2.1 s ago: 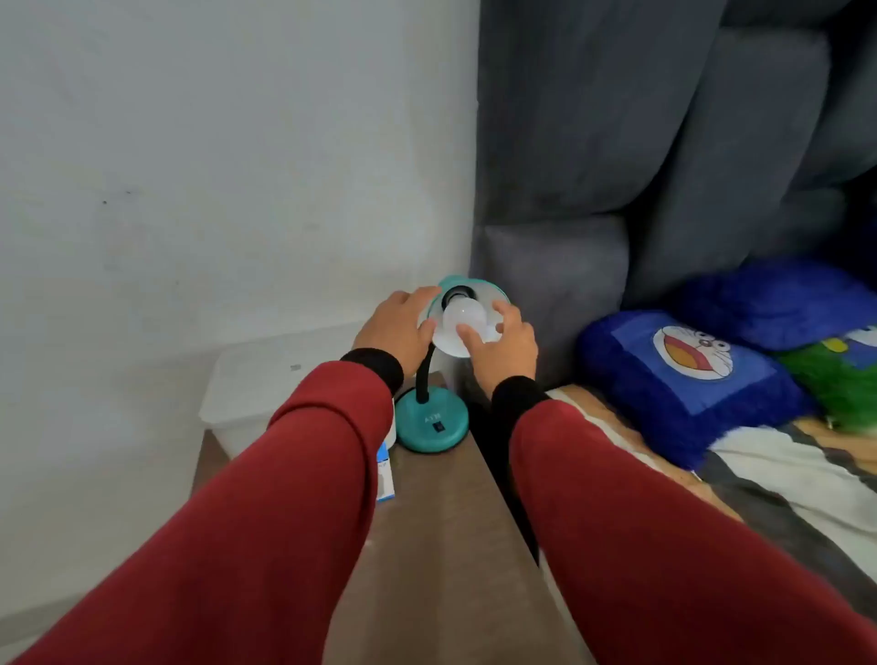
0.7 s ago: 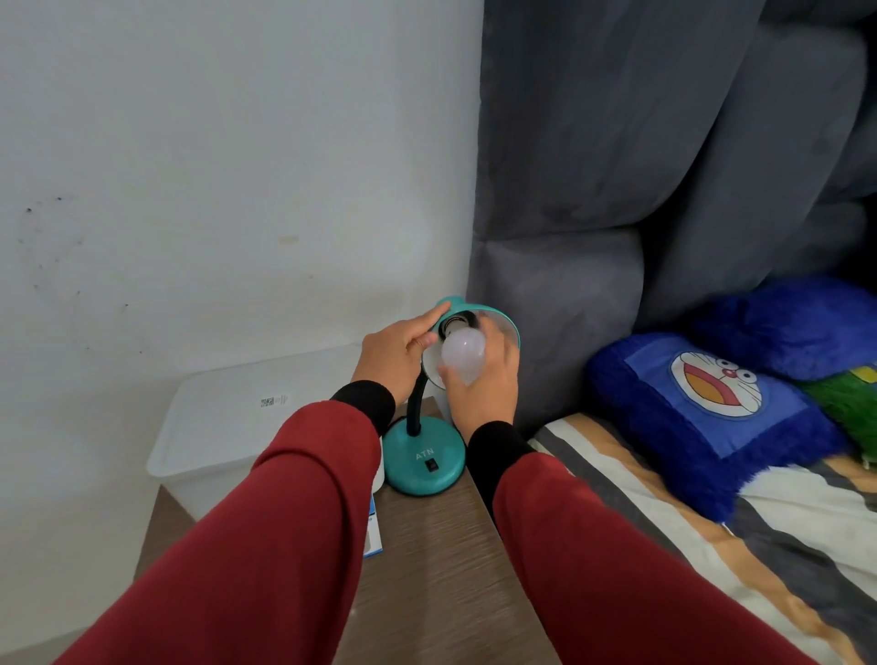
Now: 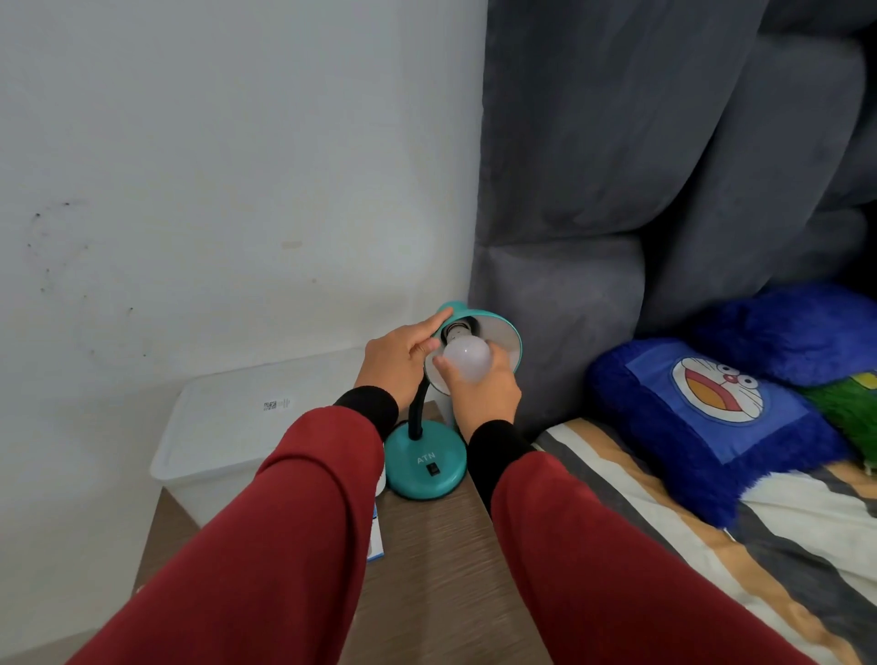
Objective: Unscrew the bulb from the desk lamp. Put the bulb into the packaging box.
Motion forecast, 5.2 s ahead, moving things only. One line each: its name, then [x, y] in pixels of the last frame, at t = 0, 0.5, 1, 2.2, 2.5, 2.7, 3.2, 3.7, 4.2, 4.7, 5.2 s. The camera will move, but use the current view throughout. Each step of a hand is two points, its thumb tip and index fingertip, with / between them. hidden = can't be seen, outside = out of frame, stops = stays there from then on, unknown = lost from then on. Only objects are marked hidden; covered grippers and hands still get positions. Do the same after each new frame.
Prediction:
white light bulb (old): [467, 355] [462, 358] [463, 357] [464, 362] [469, 363] [471, 376] [436, 457] [410, 527] [404, 544] [394, 563] [394, 563]
blue and white bulb box: [375, 536] [375, 536] [375, 536] [375, 536] [375, 536] [375, 536] [375, 536] [375, 536] [375, 536] [340, 538] [335, 535]
left hand: [431, 335]/[447, 306] [432, 339]/[448, 310] [431, 338]/[447, 309] [434, 339]/[449, 308] [428, 361]/[419, 324] [381, 403]/[370, 382] [301, 488]/[294, 472] [289, 532]/[280, 523] [300, 536]/[283, 529] [327, 534]/[316, 493] [325, 525]/[312, 500]
right hand: [438, 360]/[488, 330] [459, 380]/[461, 326] [438, 358]/[486, 325] [441, 371]/[475, 333] [448, 372]/[476, 337] [452, 386]/[478, 353] [414, 465]/[442, 424] [389, 538]/[418, 501] [382, 562]/[412, 519] [359, 530]/[373, 498] [364, 522]/[371, 496]

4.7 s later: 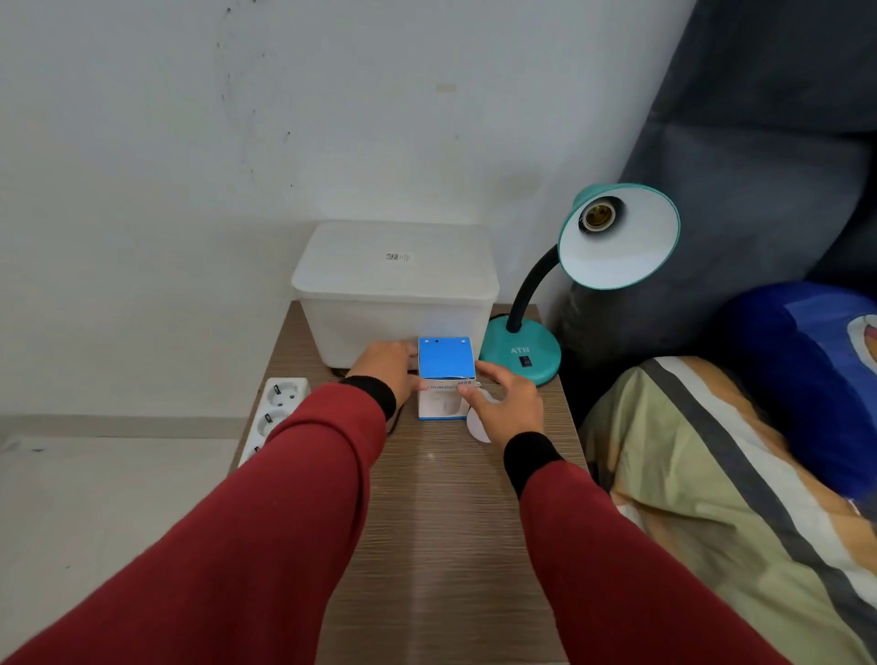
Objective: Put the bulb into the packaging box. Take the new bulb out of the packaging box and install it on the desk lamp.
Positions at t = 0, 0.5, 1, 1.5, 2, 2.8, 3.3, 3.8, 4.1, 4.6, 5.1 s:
white light bulb (new): hidden hidden [441, 358] [437, 362] [453, 341] [522, 344] [511, 342] [540, 310] [628, 267] [626, 239] [615, 236]
left hand: [425, 380]/[419, 346] [424, 373]/[415, 350] [425, 374]/[431, 310] [427, 375]/[431, 310] [427, 373]/[430, 310] [435, 371]/[447, 347] [441, 374]/[450, 351] [441, 376]/[448, 328] [502, 266]/[534, 187] [543, 212]/[645, 168] [552, 212]/[640, 169]
right hand: [455, 385]/[470, 363] [461, 379]/[470, 361] [455, 366]/[462, 342] [436, 371]/[435, 344] [452, 350]/[444, 309] [499, 326]/[524, 324] [496, 332]/[516, 317] [510, 315]/[542, 289] [595, 276]/[640, 248] [593, 243]/[645, 222] [583, 238]/[628, 223]

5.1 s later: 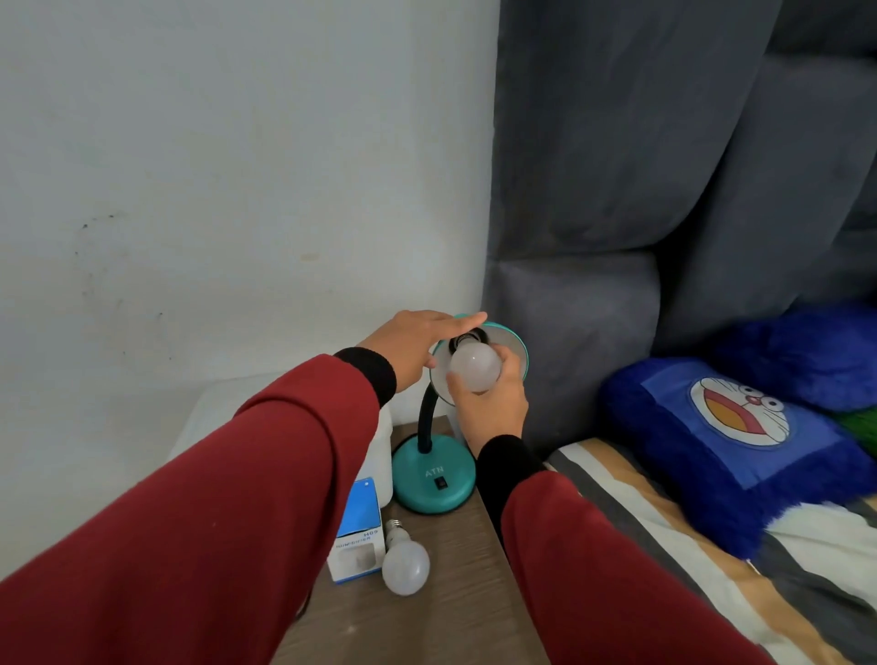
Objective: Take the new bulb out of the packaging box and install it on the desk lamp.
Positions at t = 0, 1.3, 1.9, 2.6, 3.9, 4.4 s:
right hand: [448, 370]/[486, 347] [458, 359]/[497, 348] [453, 362]/[493, 345] [475, 350]/[495, 354] [458, 357]/[501, 336] [454, 362]/[490, 333]

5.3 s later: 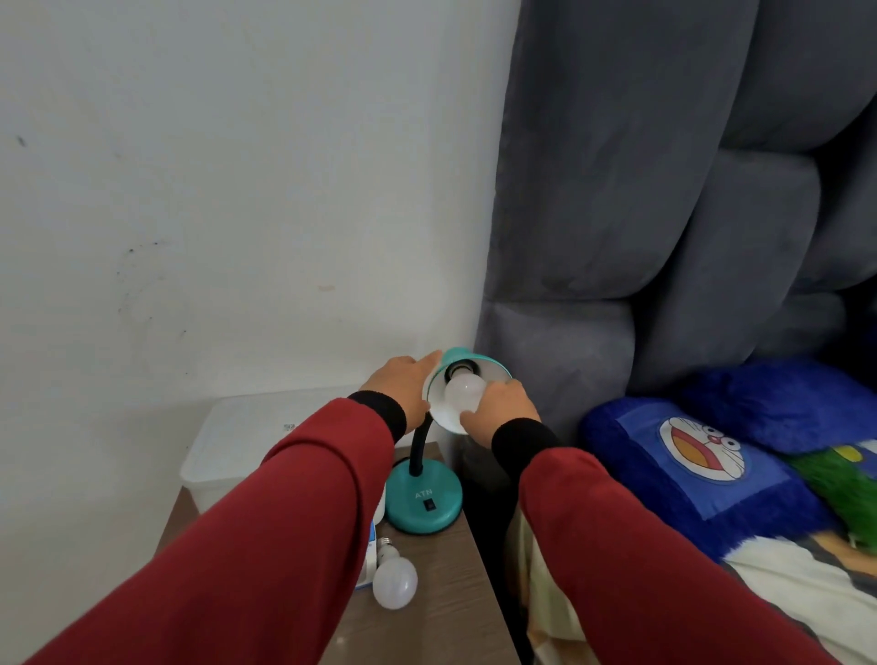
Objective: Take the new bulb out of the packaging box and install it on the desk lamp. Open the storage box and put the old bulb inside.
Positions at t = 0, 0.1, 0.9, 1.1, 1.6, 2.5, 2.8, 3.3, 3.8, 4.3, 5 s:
white storage box lid: [274, 429] [274, 429] [274, 429] [274, 429] [285, 428] [281, 407] [270, 415] [299, 661] outside outside outside
left hand: [428, 398]/[439, 345] [403, 403]/[404, 369] [169, 455]/[163, 452] [167, 464]/[154, 459] [230, 449]/[208, 426] [226, 420]/[202, 404] [207, 436]/[176, 411] outside/[166, 661] outside outside outside
right hand: [467, 413]/[490, 391] [469, 415]/[491, 393] [373, 431]/[391, 428] [345, 428]/[365, 440] [339, 436]/[368, 409] [329, 404]/[369, 383] [330, 420]/[370, 390] outside/[422, 605] outside outside [398, 617]/[407, 589]

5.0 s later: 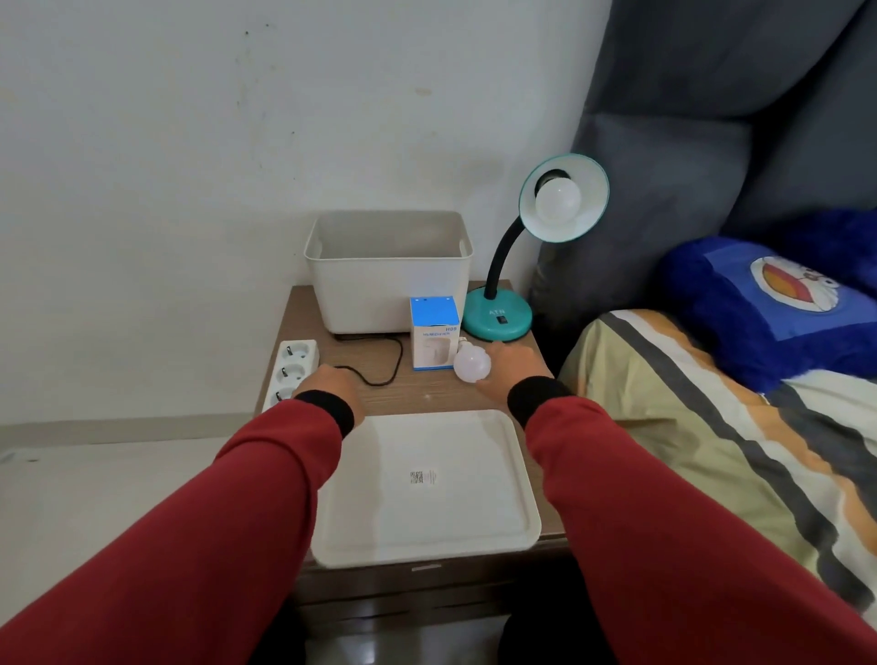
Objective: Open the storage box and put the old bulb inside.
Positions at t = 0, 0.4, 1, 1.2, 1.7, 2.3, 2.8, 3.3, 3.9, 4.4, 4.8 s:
white light bulb (old): [471, 361] [471, 361] [466, 355] [470, 347] [481, 221] [421, 213] [413, 253] [421, 247] stops
left hand: [342, 395]/[337, 393] [344, 376]/[336, 378] [346, 377]/[338, 376] [345, 371]/[340, 372] [342, 272]/[330, 267] [343, 229]/[341, 230] [358, 251]/[349, 254] [346, 223]/[344, 221] [314, 217]/[308, 216] [348, 407]/[335, 402] [382, 494]/[342, 453]
right hand: [479, 373]/[485, 360] [443, 372]/[480, 324] [446, 364]/[476, 332] [452, 354]/[478, 331] [455, 231]/[483, 214] [409, 228]/[419, 210] [407, 265]/[413, 248] [409, 236]/[428, 230] [433, 246]/[459, 240] [473, 405]/[488, 384] [475, 498]/[504, 451]

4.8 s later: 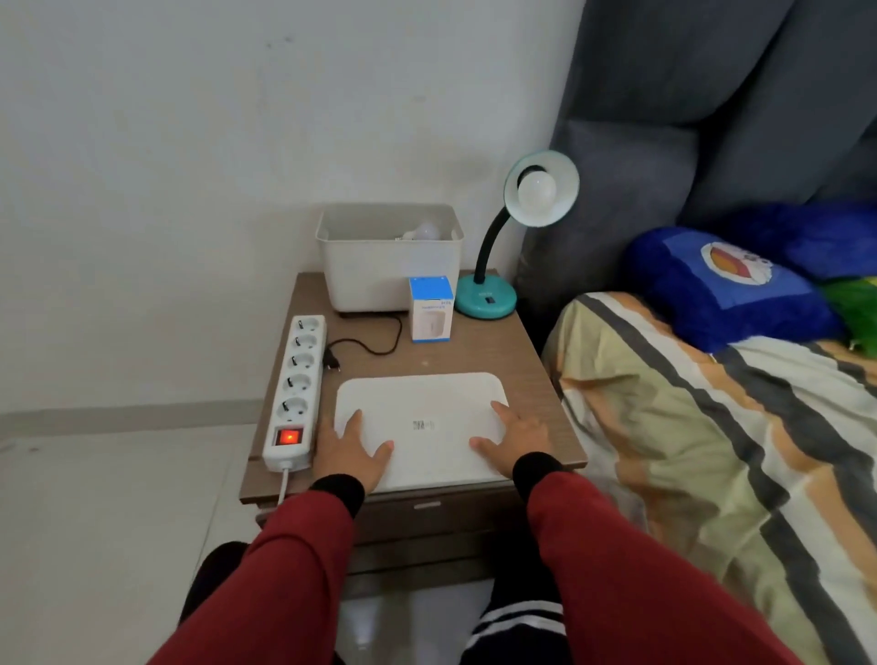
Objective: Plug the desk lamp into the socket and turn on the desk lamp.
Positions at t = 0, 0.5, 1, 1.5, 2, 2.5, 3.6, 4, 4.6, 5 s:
white storage box lid: [423, 428] [422, 421] [401, 292] [386, 209] [384, 217] stops
left hand: [390, 437]/[353, 406] [392, 430]/[358, 402] [363, 302]/[324, 281] [354, 214]/[320, 201] [356, 219]/[326, 211] [361, 214]/[332, 206] [320, 233]/[308, 236] [278, 237]/[266, 242] [264, 335]/[248, 347] [292, 364]/[282, 360]
right hand: [469, 438]/[494, 403] [467, 419]/[495, 401] [458, 296]/[480, 283] [437, 211]/[454, 203] [431, 216]/[447, 211] [440, 219]/[452, 215] [439, 231]/[447, 235] [398, 242]/[415, 244] [324, 335]/[327, 334] [320, 349]/[327, 338]

